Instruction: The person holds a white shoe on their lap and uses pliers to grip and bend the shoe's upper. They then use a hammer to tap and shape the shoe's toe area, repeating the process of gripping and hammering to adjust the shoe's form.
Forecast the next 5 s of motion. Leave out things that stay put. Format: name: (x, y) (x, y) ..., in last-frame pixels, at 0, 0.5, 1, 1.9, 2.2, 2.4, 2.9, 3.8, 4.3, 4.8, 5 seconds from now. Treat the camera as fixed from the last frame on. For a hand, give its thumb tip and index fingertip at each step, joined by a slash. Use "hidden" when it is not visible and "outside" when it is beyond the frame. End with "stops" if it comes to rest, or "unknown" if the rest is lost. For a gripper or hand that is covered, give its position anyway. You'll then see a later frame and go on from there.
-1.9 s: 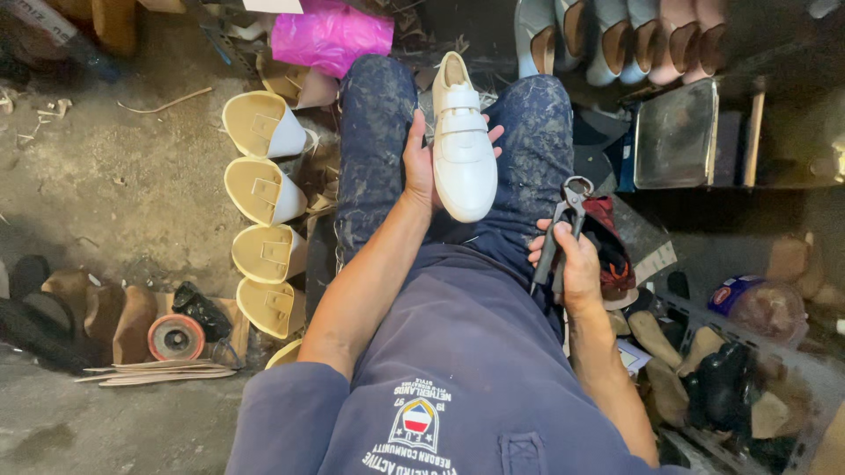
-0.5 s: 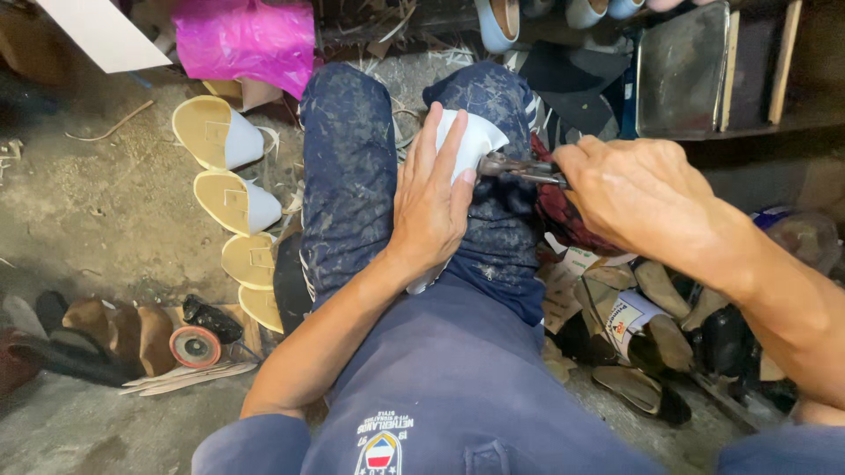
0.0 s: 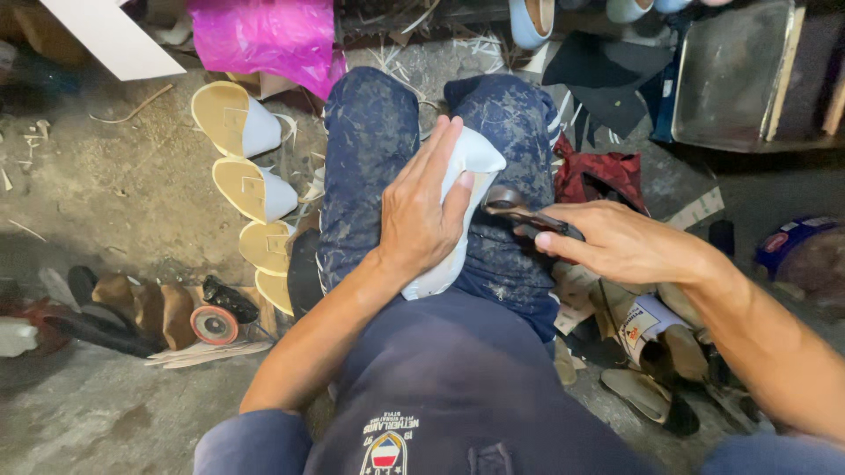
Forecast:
white strap shoe: (462, 198) (475, 178) (499, 177) (487, 186) (480, 176) (482, 175) (497, 177) (487, 182) (485, 180) stops
metal pincer pliers: (535, 220) (544, 192) (555, 209) (539, 227) (532, 226) (529, 217) (550, 207) (542, 226) (536, 222) (521, 234) (518, 238)
left hand: (463, 174)/(456, 125) (474, 189)/(478, 126) (491, 198)/(495, 139) (489, 203)/(497, 154) (482, 193)/(488, 144) (474, 188)/(485, 142) (494, 195)/(504, 148) (485, 202)/(499, 156) (486, 198)/(497, 153) (484, 187)/(491, 145) (477, 183)/(493, 147)
right hand: (537, 242)/(530, 238) (558, 213)/(558, 234) (632, 211)/(605, 193) (592, 242)/(579, 228) (551, 254)/(543, 214) (545, 242)/(531, 206) (601, 225)/(564, 208) (577, 247)/(558, 210) (556, 245)/(542, 212) (529, 255)/(530, 220) (530, 262)/(524, 236)

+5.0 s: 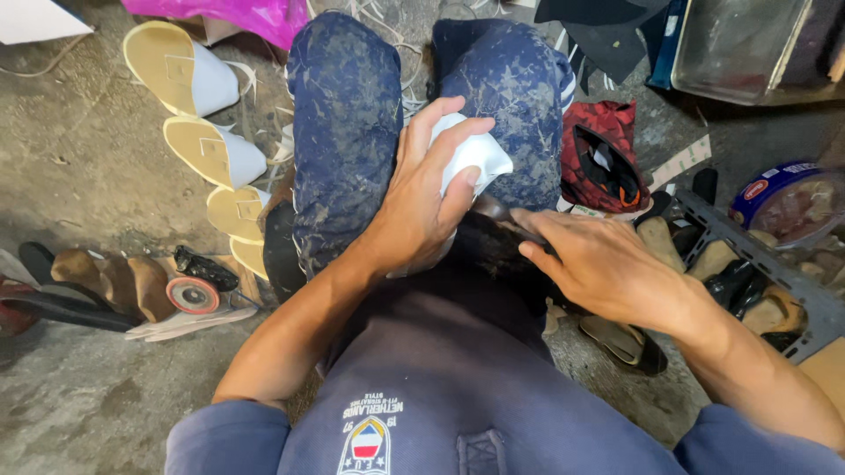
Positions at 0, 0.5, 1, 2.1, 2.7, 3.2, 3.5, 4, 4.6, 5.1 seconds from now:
white strap shoe: (475, 161) (473, 158) (474, 163) (463, 193) (449, 200) (440, 185) (431, 190) (432, 207) (430, 224) (422, 217)
metal pincer pliers: (512, 224) (520, 208) (516, 215) (504, 221) (451, 269) stops
wooden-handled cobbler's hammer: hidden hidden hidden hidden hidden (706, 3) (519, 100) (585, 206) (522, 215) (499, 212)
left hand: (470, 171)/(487, 125) (471, 173)/(486, 127) (479, 175)/(492, 133) (477, 180)/(486, 129) (477, 171)/(477, 127) (473, 174)/(415, 95) (466, 178)/(394, 95) (463, 175)/(452, 120) (463, 175)/(452, 119) (455, 166)/(446, 115)
right hand: (525, 250)/(517, 218) (556, 234)/(542, 193) (524, 235)/(528, 204) (523, 245)/(524, 227) (565, 146)/(554, 139) (607, 5)/(613, 22) (511, 140)/(547, 173) (553, 232)/(543, 208) (490, 223)/(506, 200) (474, 217)/(496, 202)

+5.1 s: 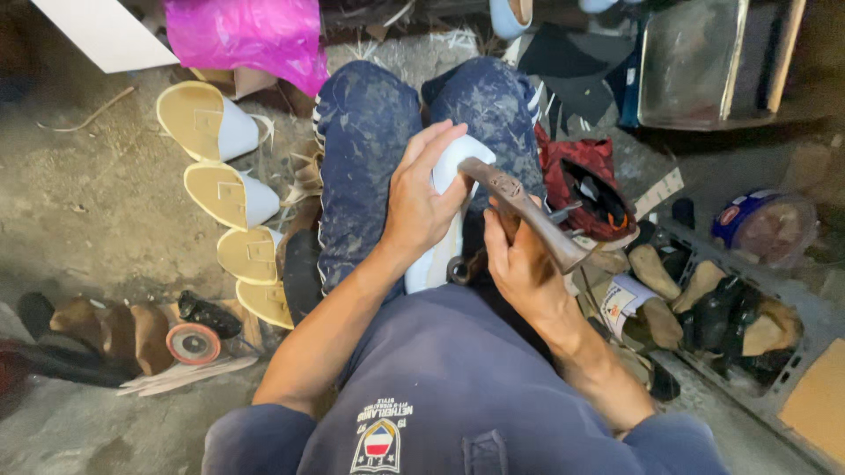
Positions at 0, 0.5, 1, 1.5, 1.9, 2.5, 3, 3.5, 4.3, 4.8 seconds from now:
white strap shoe: (446, 214) (443, 208) (445, 208) (446, 204) (443, 196) (421, 184) (428, 185) (423, 190) (425, 195) (420, 189)
wooden-handled cobbler's hammer: (515, 205) (517, 203) (548, 213) (545, 223) (522, 206) (621, 183) (621, 221) (634, 211) (582, 220) (588, 204)
left hand: (474, 168)/(466, 123) (477, 169)/(466, 122) (473, 170)/(462, 124) (475, 168)/(464, 121) (476, 171)/(464, 115) (468, 200)/(442, 132) (474, 200)/(444, 134) (475, 205)/(448, 137) (468, 213)/(456, 144) (468, 206)/(450, 145)
right hand: (493, 210)/(511, 196) (507, 210)/(516, 203) (505, 208)/(518, 203) (503, 209)/(515, 201) (502, 208)/(517, 204) (595, 201)/(574, 194) (546, 202)/(561, 204) (572, 194)/(600, 196) (556, 225)/(564, 212) (584, 233)/(586, 220)

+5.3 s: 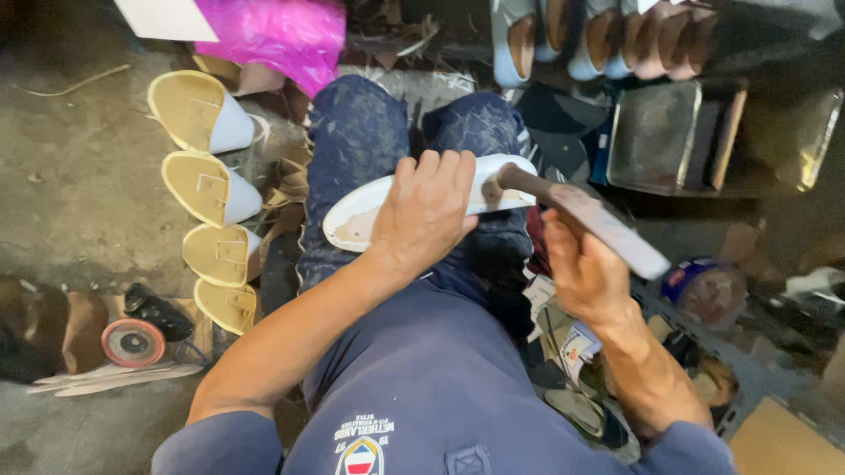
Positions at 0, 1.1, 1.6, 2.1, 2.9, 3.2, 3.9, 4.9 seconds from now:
white strap shoe: (429, 201) (432, 179) (454, 174) (459, 175) (459, 198) (452, 201) (448, 208) (518, 169)
wooden-handled cobbler's hammer: (578, 211) (626, 237) (619, 196) (572, 210) (577, 181) (611, 241) (552, 169) (645, 206)
left hand: (465, 215)/(463, 150) (462, 216)/(465, 143) (517, 196)/(485, 142) (511, 190)/(495, 138) (486, 155)/(467, 105) (484, 179)/(460, 107) (486, 180)/(468, 103) (533, 195)/(510, 108)
right hand: (558, 216)/(555, 213) (602, 240)/(585, 238) (599, 211)/(591, 196) (557, 210)/(569, 197) (563, 188)/(559, 180) (610, 259)/(573, 231) (523, 170)/(525, 173) (601, 208)/(604, 191)

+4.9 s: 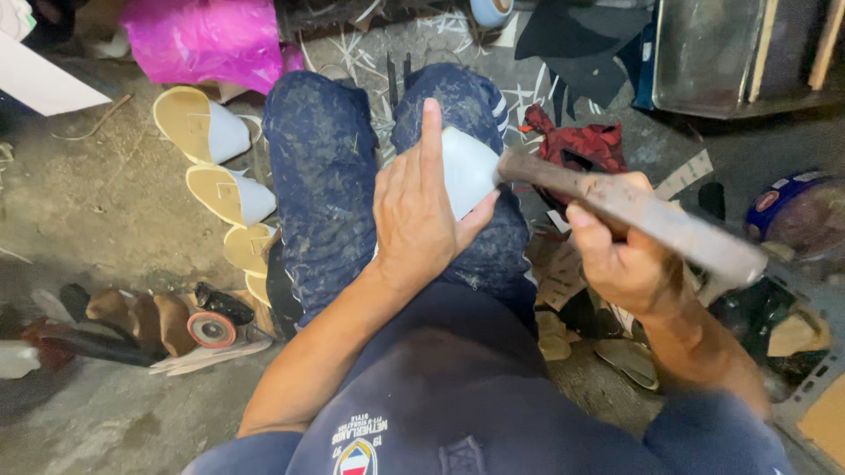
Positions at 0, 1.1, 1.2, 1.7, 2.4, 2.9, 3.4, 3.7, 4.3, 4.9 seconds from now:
white strap shoe: (459, 178) (250, 324) (239, 320) (162, 317) (179, 317) (265, 346) (327, 302) (330, 322) (310, 286) (314, 276)
metal pincer pliers: (399, 82) (399, 82) (399, 82) (403, 95) (403, 111) (590, 288) (409, 256) (300, 276) (425, 244) (473, 280)
wooden-handled cobbler's hammer: (621, 205) outside outside outside outside outside outside outside outside hidden
left hand: (492, 198)/(427, 115) (190, 324)/(166, 260) (186, 336)/(161, 276) (141, 343)/(160, 276) (148, 314)/(161, 254) (270, 333)/(180, 306) (269, 304)/(266, 258) (250, 328)/(273, 253) (273, 292)/(223, 262) (262, 294)/(220, 250)
right hand: (558, 217)/(568, 190) outside (361, 63)/(346, 52) (420, 112)/(425, 105) (391, 104)/(395, 101) (620, 311)/(533, 213) (388, 299)/(388, 251) (304, 294)/(279, 267) (447, 230)/(387, 233) (460, 316)/(453, 284)

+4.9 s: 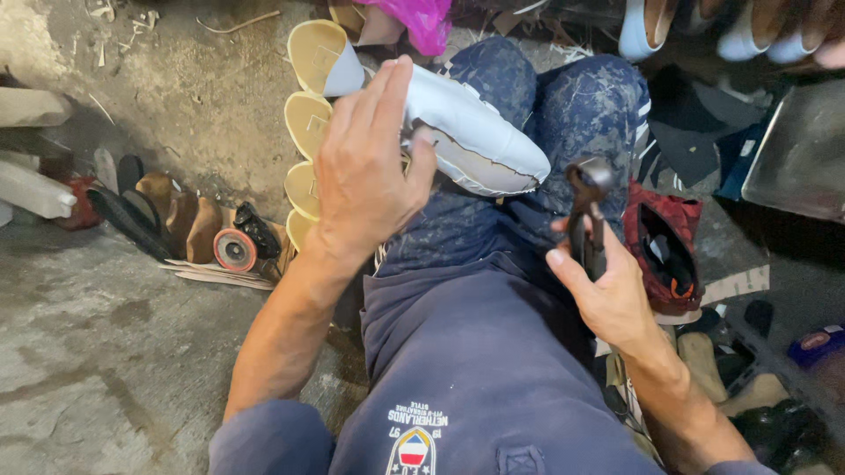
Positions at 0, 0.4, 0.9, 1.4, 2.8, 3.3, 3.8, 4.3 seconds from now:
white strap shoe: (462, 132) (466, 145) (480, 169) (450, 135) (442, 133) (463, 157) (442, 135) (446, 140)
metal pincer pliers: (588, 218) (483, 227) (532, 260) (519, 186) (489, 215) (520, 238) (490, 203) (486, 235)
left hand: (405, 131)/(401, 62) (415, 74)/(423, 6) (469, 120)/(496, 62) (413, 91)/(444, 58) (420, 170)/(439, 101) (438, 112)/(459, 69) (408, 71)/(437, 33) (386, 133)/(420, 102)
right hand: (557, 252)/(555, 224) (485, 263)/(469, 214) (527, 306)/(503, 276) (528, 210)/(525, 180) (492, 255)/(464, 233) (520, 278)/(497, 269) (496, 227)/(481, 208) (492, 245)/(492, 242)

